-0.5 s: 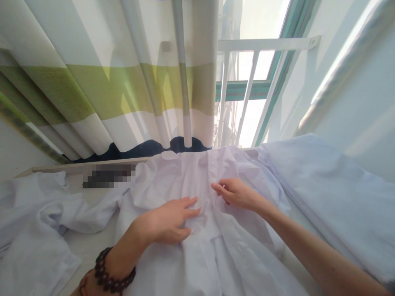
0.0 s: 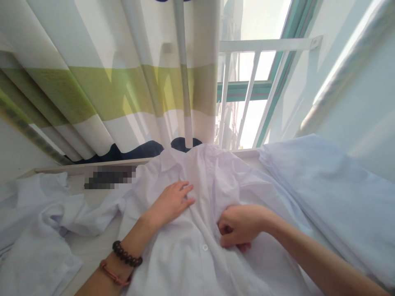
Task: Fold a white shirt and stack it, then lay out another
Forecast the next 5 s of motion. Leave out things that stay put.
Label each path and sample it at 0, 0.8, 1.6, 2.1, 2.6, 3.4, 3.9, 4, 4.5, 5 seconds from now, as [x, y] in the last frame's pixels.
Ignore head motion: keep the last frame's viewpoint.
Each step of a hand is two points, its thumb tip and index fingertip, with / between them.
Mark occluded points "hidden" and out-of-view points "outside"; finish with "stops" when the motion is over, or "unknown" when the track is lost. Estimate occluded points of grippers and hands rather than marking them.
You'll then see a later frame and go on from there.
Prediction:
white button-up shirt: [204, 230] [203, 238] [202, 225] [200, 220] [202, 222] [203, 223] [203, 222] stops
left hand: [192, 198]/[194, 189] [169, 167]/[171, 157] [164, 150]/[168, 151] [170, 160]/[172, 158] [166, 155]/[166, 148] [193, 160]/[194, 161] [187, 150]/[191, 152] [185, 148]/[188, 150] [157, 157]/[163, 148] [165, 157]/[164, 155]
right hand: [227, 240]/[238, 242] [216, 151]/[218, 153] [216, 147]/[222, 150] [221, 146]/[221, 148] [213, 152]/[208, 154] [213, 168]/[208, 172] [211, 155]/[212, 157] [211, 154]/[213, 157] [221, 136]/[223, 139] [221, 137]/[223, 136]

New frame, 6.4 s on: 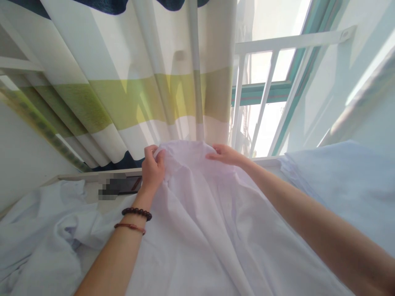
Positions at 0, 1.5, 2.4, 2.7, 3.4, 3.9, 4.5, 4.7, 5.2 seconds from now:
white button-up shirt: [210, 230] [213, 230] [216, 241] [215, 233] [216, 226] [221, 231] [221, 221] [224, 225] [223, 219]
left hand: [162, 150]/[158, 147] [194, 168]/[192, 161] [192, 180]/[187, 165] [184, 167]/[187, 164] [196, 167]/[191, 153] [194, 195]/[191, 193] [196, 177]/[196, 174] [198, 191]/[194, 185] [200, 215]/[195, 218]
right hand: [207, 157]/[215, 157] [215, 170]/[212, 159] [230, 174]/[228, 160] [235, 162]/[231, 166] [223, 157]/[223, 150] [234, 182]/[240, 189] [237, 169]/[239, 172] [239, 181]/[241, 179] [247, 201]/[249, 194]

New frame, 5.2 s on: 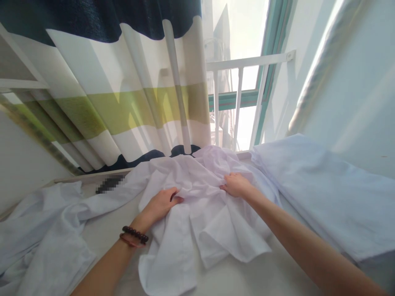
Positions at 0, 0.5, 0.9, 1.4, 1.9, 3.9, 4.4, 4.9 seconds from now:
white button-up shirt: [202, 201] [200, 198] [200, 199] [200, 197] [200, 192] [195, 218] [194, 220] [191, 223]
left hand: [183, 198]/[180, 202] [169, 222]/[170, 202] [162, 211]/[164, 214] [159, 288]/[164, 253] [157, 194]/[154, 192] [135, 260]/[153, 233] [152, 251]/[158, 231] [149, 255]/[157, 230]
right hand: [222, 186]/[225, 182] [215, 202]/[209, 188] [239, 237]/[221, 225] [202, 233]/[200, 222] [203, 212]/[197, 211] [185, 244]/[181, 242] [182, 250]/[178, 240] [174, 211]/[180, 217]

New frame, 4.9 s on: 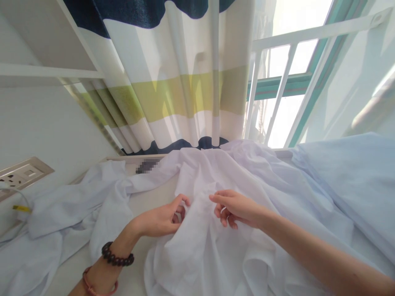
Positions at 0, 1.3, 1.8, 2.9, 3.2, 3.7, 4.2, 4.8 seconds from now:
white button-up shirt: [225, 212] [223, 214] [219, 219] [232, 220] [231, 218] [225, 206] [227, 189] [229, 197]
right hand: [208, 198]/[214, 205] [215, 188]/[214, 194] [209, 210]/[204, 226] [272, 204]/[268, 194] [268, 197]/[267, 189] [247, 153]/[246, 149] [269, 124]/[269, 126] [256, 151]/[252, 154]

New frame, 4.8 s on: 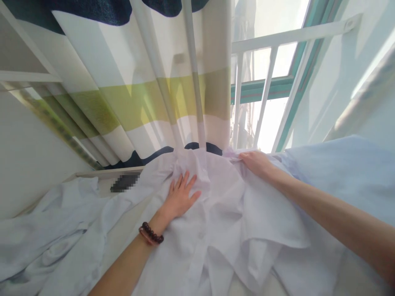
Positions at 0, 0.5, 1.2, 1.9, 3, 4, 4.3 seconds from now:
white button-up shirt: [219, 215] [232, 224] [226, 226] [227, 228] [219, 216] [234, 230] [234, 236]
left hand: [199, 190]/[195, 175] [217, 192]/[213, 180] [192, 185]/[186, 178] [217, 223]/[215, 211] [192, 251]/[191, 208] outside/[285, 294] [218, 199]/[236, 221]

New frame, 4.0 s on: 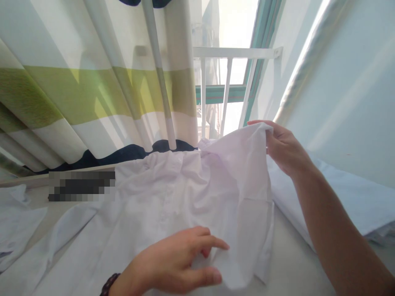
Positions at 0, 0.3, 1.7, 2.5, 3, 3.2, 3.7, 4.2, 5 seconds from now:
white button-up shirt: [188, 210] [189, 215] [186, 219] [183, 222] [189, 225] [189, 229] [190, 223] [189, 211] [181, 211]
left hand: [215, 271]/[227, 250] [178, 187]/[195, 206] unknown
right hand: [256, 127]/[246, 126] [208, 215]/[180, 190] [329, 254]/[323, 247] [244, 259]/[241, 229] outside [265, 272]/[278, 273] [207, 164]/[212, 153] [203, 149]/[203, 154] [190, 171]/[194, 159]

